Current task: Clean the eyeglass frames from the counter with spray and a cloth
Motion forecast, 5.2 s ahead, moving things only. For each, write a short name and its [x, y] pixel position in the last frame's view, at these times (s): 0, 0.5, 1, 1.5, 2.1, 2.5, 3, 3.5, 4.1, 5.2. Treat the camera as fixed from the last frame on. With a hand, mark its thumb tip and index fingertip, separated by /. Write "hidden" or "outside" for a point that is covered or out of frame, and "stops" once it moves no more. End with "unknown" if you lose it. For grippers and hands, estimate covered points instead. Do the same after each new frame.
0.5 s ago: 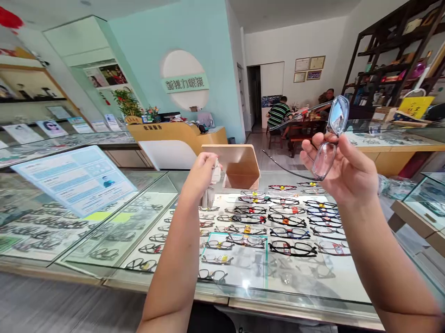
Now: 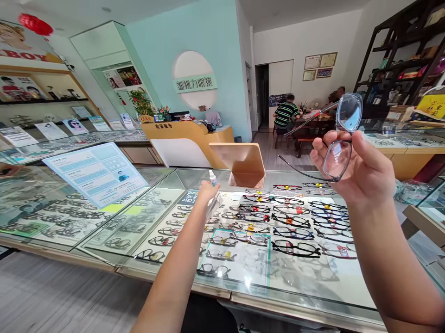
thin dark-framed eyeglasses: [342, 137] [349, 135] [319, 143] [280, 160] [294, 152] [300, 150] [302, 152] [300, 151] [300, 152] [308, 149]
beige cleaning cloth: [213, 201] [220, 197] [220, 197] [220, 197] [220, 197] [220, 197] [220, 197] [220, 197] [210, 207] [286, 175]
small spray bottle: [213, 179] [224, 171] [293, 127] [264, 147] [278, 160] [233, 138] [201, 180] [202, 184] stops
right hand: [352, 132]/[344, 139] [361, 127]/[350, 137] [322, 139]/[324, 149] [279, 162]/[286, 168] [294, 148]/[296, 157] [305, 143]/[303, 149] [306, 144]/[305, 148] [305, 145]/[302, 147] [304, 146]/[301, 147] [311, 142]/[308, 150]

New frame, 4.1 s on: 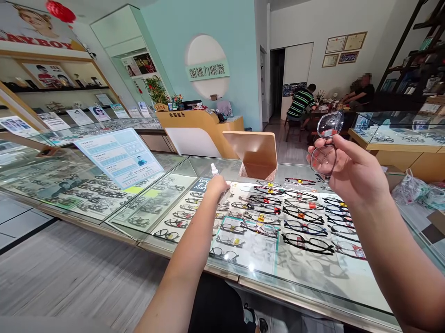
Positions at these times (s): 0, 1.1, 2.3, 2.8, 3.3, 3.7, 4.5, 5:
thin dark-framed eyeglasses: [326, 142] [339, 138] [329, 138] [335, 132] [334, 131] [334, 131] [331, 132] [322, 135]
beige cleaning cloth: [225, 194] [317, 166] [319, 164] [320, 170] [324, 165] [319, 164] [313, 160] [310, 160]
left hand: [230, 184]/[226, 183] [307, 145]/[291, 153] [317, 153]/[306, 148] [329, 153]/[319, 161] [330, 153]/[317, 145] [331, 152]/[332, 149] [329, 156]/[325, 156] [316, 143]/[316, 146]
right hand: [332, 135]/[328, 137] [346, 130]/[338, 140] [329, 134]/[329, 145] [337, 131]/[332, 142] [338, 131]/[331, 140] [339, 132]/[335, 140] [335, 134]/[332, 142] [322, 138]/[320, 148]

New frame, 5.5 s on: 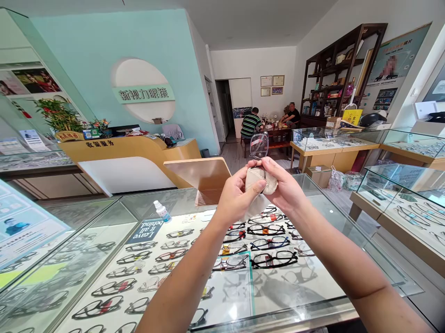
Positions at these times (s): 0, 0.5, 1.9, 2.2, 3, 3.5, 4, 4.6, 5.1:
thin dark-framed eyeglasses: [258, 159] [260, 158] [245, 181] [247, 183] [247, 177] [247, 179] [245, 180] [240, 187] [247, 184]
beige cleaning cloth: [257, 185] [251, 187] [230, 182] [232, 179] [236, 178] [236, 182] [236, 177] [233, 182] [236, 182]
left hand: [268, 180]/[265, 170] [247, 165]/[252, 181] [224, 161]/[220, 167] [234, 162]/[219, 164] [246, 171]/[241, 168] [252, 176]/[242, 173] [243, 167]/[239, 169] [231, 161]/[234, 172] [250, 180]/[239, 170]
right hand: [263, 159]/[262, 164] [264, 158]/[263, 164] [246, 178]/[250, 185] [245, 182]/[249, 189] [249, 177]/[249, 181] [248, 181]/[247, 186] [245, 179]/[242, 186] [240, 187]/[237, 196] [248, 181]/[244, 188]

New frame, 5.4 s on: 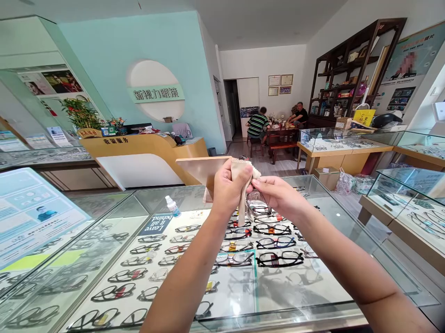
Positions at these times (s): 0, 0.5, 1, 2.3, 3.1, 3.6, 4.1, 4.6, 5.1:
thin dark-framed eyeglasses: [252, 187] [260, 178] [255, 186] [247, 184] [277, 182] [277, 180] [249, 151] [255, 152] [258, 152]
beige cleaning cloth: [243, 181] [252, 183] [246, 182] [235, 173] [238, 179] [236, 178] [208, 172] [215, 172] [217, 172]
left hand: [253, 165]/[246, 169] [256, 169]/[253, 165] [252, 164]/[247, 170] [219, 153]/[232, 143] [267, 190]/[258, 153] [266, 187]/[253, 154] [243, 164]/[211, 143] [246, 166]/[222, 143] [246, 166]/[225, 143]
right hand: [253, 182]/[247, 192] [261, 172]/[258, 184] [255, 182]/[250, 193] [246, 193]/[248, 197] [277, 175]/[277, 193] [284, 173]/[277, 184] [275, 172]/[289, 144] [281, 166]/[293, 149] [284, 165]/[294, 149]

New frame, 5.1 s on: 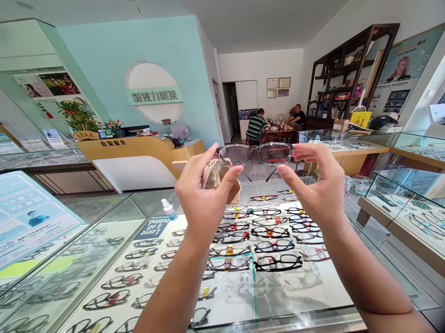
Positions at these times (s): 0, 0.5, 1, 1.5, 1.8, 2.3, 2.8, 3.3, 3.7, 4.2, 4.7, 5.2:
thin dark-framed eyeglasses: [254, 154] [255, 154] [256, 154] [258, 155] [261, 155] [260, 155] [254, 155] [256, 155] [255, 155] [257, 155] [252, 156] [259, 161]
left hand: [241, 169]/[220, 145] [242, 168]/[222, 147] [242, 168]/[224, 148] [243, 168]/[226, 149] [246, 168]/[229, 150] [246, 169]/[228, 150] [244, 171]/[220, 150] [243, 168]/[222, 150] [245, 171]/[221, 151] [244, 167]/[222, 144] [245, 167]/[214, 142] [253, 175]/[215, 147]
right hand: [280, 167]/[290, 151] [281, 166]/[290, 152] [282, 166]/[292, 151] [283, 167]/[295, 153] [283, 167]/[298, 155] [283, 167]/[298, 155] [282, 168]/[290, 152] [284, 168]/[294, 152] [285, 167]/[292, 152] [283, 169]/[296, 148] [283, 174]/[294, 152] [306, 156]/[300, 154]

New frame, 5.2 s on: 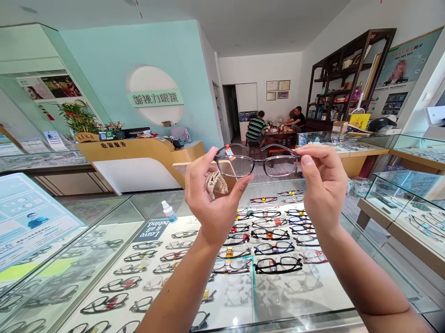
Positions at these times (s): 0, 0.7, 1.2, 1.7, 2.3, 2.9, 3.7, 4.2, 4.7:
thin dark-framed eyeglasses: [259, 164] [260, 164] [261, 165] [262, 165] [258, 166] [257, 166] [259, 161] [264, 162] [269, 158]
beige cleaning cloth: [216, 184] [216, 185] [216, 184] [219, 184] [215, 186] [215, 187] [229, 190] [256, 216] [225, 181]
left hand: [253, 177]/[216, 150] [255, 181]/[217, 151] [255, 180]/[219, 151] [256, 178]/[223, 151] [253, 177]/[219, 156] [252, 175]/[218, 157] [242, 167]/[226, 155] [256, 170]/[269, 179] [250, 181]/[239, 180]
right hand: [305, 158]/[299, 156] [304, 158]/[299, 157] [305, 159]/[300, 157] [306, 154]/[303, 155] [298, 155]/[296, 159] [294, 154]/[292, 160] [294, 160]/[292, 159] [269, 182]/[267, 177] [279, 174]/[278, 175]

